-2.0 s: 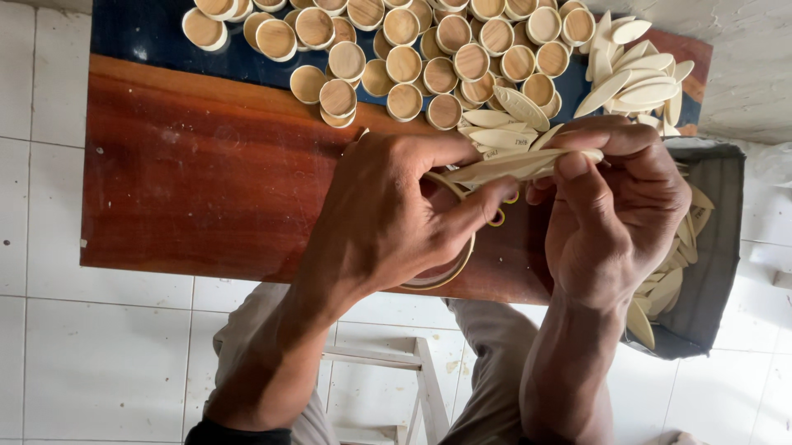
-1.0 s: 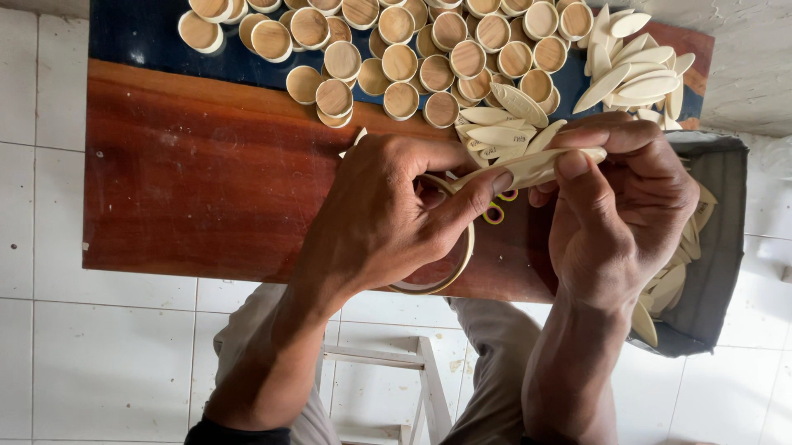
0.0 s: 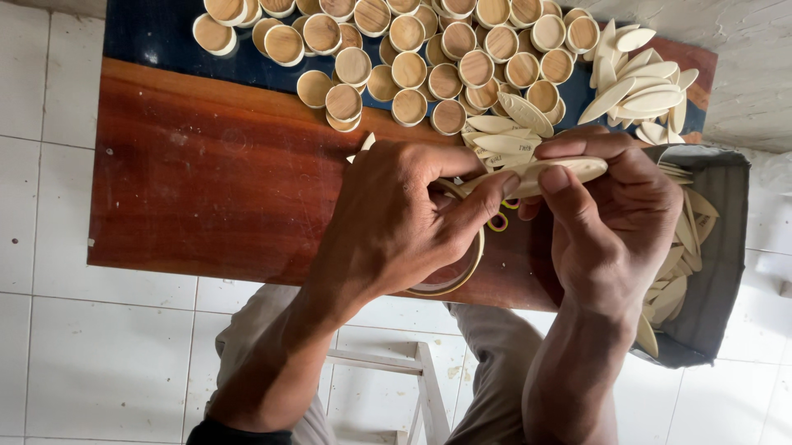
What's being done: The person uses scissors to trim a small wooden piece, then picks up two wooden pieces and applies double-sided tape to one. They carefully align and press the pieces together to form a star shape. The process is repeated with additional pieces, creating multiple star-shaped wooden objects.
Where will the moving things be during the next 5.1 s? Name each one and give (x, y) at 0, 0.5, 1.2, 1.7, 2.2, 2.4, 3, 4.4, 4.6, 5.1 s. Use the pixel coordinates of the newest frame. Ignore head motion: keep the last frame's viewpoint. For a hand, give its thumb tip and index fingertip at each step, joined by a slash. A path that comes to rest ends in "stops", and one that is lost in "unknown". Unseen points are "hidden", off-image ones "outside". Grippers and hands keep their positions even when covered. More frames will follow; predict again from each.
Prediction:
long leaf-shaped wooden piece: (532, 178) (536, 169) (539, 158) (543, 151) (542, 153) (544, 153) (532, 153) (536, 160) stops
roll of double-sided tape: (431, 236) (437, 230) (421, 171) (418, 158) (420, 159) (421, 159) (416, 158) (426, 163) stops
left hand: (512, 179)/(469, 220) (506, 214)/(454, 167) (488, 170)/(459, 166) (489, 149)/(473, 146) (493, 151)/(477, 150) (495, 150)/(479, 153) (488, 145)/(473, 149) (492, 155)/(476, 155) (498, 152)/(480, 150) (498, 159)/(480, 156)
right hand: (552, 166)/(551, 156) (562, 158)/(564, 156) (563, 151)/(568, 145) (582, 151)/(583, 143) (584, 149)/(581, 144) (586, 149)/(587, 143) (560, 152)/(560, 126) (534, 161)/(538, 145) (558, 162)/(540, 146) (552, 154)/(550, 158)

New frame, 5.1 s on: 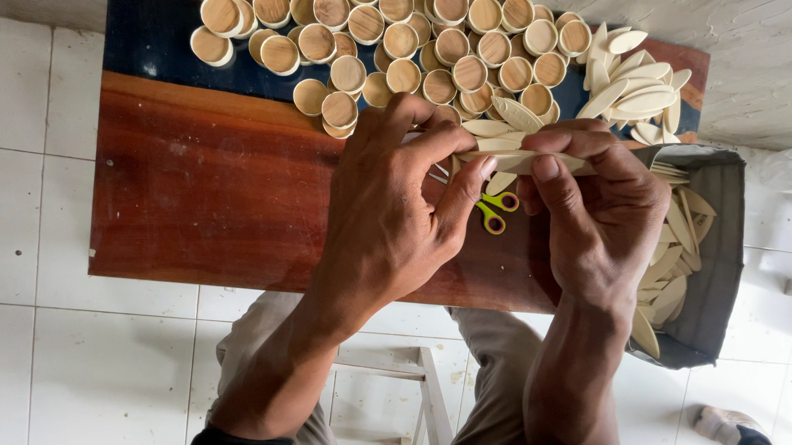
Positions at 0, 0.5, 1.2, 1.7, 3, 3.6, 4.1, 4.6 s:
long leaf-shaped wooden piece: (527, 162) (531, 161) (534, 162) (538, 165) (548, 167) (554, 171) stops
roll of double-sided tape: (420, 168) (423, 171) (424, 176) (427, 180) (429, 178) (435, 186) stops
left hand: (488, 160)/(471, 157) (493, 157)/(478, 158) (497, 161)/(481, 166) (501, 164)/(483, 171) (489, 164)/(480, 165) (493, 183)/(496, 159) (490, 179)/(491, 164) (492, 177)/(493, 167)
right hand: (542, 155)/(541, 159) (547, 148)/(538, 147) (538, 146)/(544, 152) (537, 154)/(548, 157) (523, 159)/(537, 154) (541, 162)/(560, 165) stops

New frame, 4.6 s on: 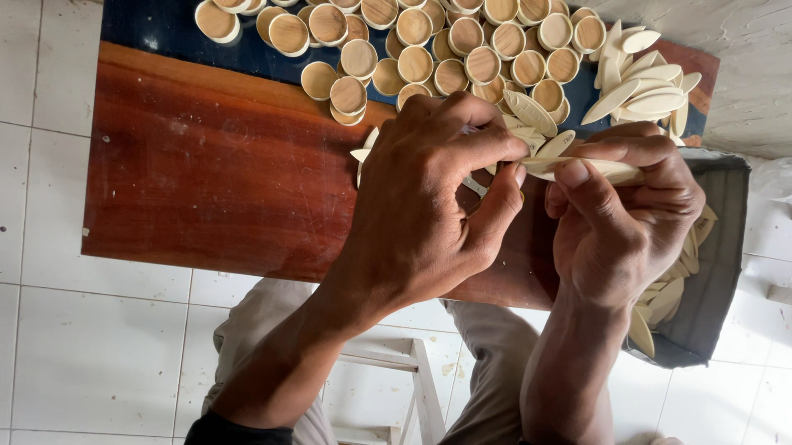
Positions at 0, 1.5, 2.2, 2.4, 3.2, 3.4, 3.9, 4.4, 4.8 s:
long leaf-shaped wooden piece: (582, 169) (586, 198) (575, 195) (573, 197) (565, 188) (572, 185) (613, 149) (556, 118) (478, 87)
roll of double-sided tape: (455, 178) hidden (458, 186) (459, 187) (476, 188) (481, 188) (493, 189) (485, 199) (502, 168)
left hand: (519, 171)/(520, 160) (523, 192)/(519, 192) (511, 183)/(490, 200) (513, 187)/(495, 195) (514, 173)/(492, 189) (517, 168)/(501, 182) (542, 189)/(532, 213) (526, 152)/(509, 175) (500, 131)/(498, 127)
right hand: (568, 161)/(582, 163) (539, 185)/(547, 185) (531, 186)/(525, 169) (525, 188)/(530, 174) (521, 176)/(515, 173) (534, 175)/(548, 151) (587, 149)/(657, 119) (554, 157)/(610, 118) (505, 164)/(508, 162)

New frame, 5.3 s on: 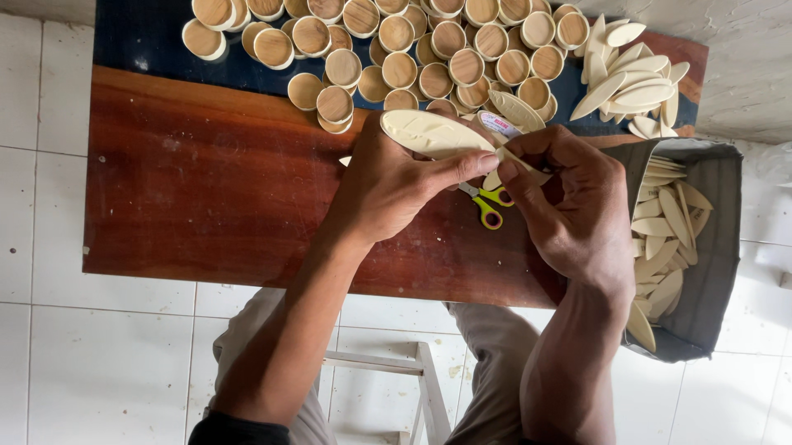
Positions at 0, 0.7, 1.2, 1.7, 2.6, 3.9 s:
long leaf-shaped wooden piece: (437, 135) (437, 137) (438, 140) (422, 118) (436, 124) (422, 103)
roll of double-sided tape: (515, 143) (535, 151) (535, 147) (464, 178) (500, 144) (471, 151)
left hand: (496, 162)/(485, 156) (500, 163)/(484, 151) (493, 160)/(462, 153) (468, 132)/(479, 120) (489, 157)/(500, 111) (458, 115)/(460, 116)
right hand: (507, 165)/(508, 167) (517, 156)/(537, 158) (514, 159)/(546, 160) (512, 133)/(523, 150) (509, 153)/(516, 162) (496, 226)/(504, 198)

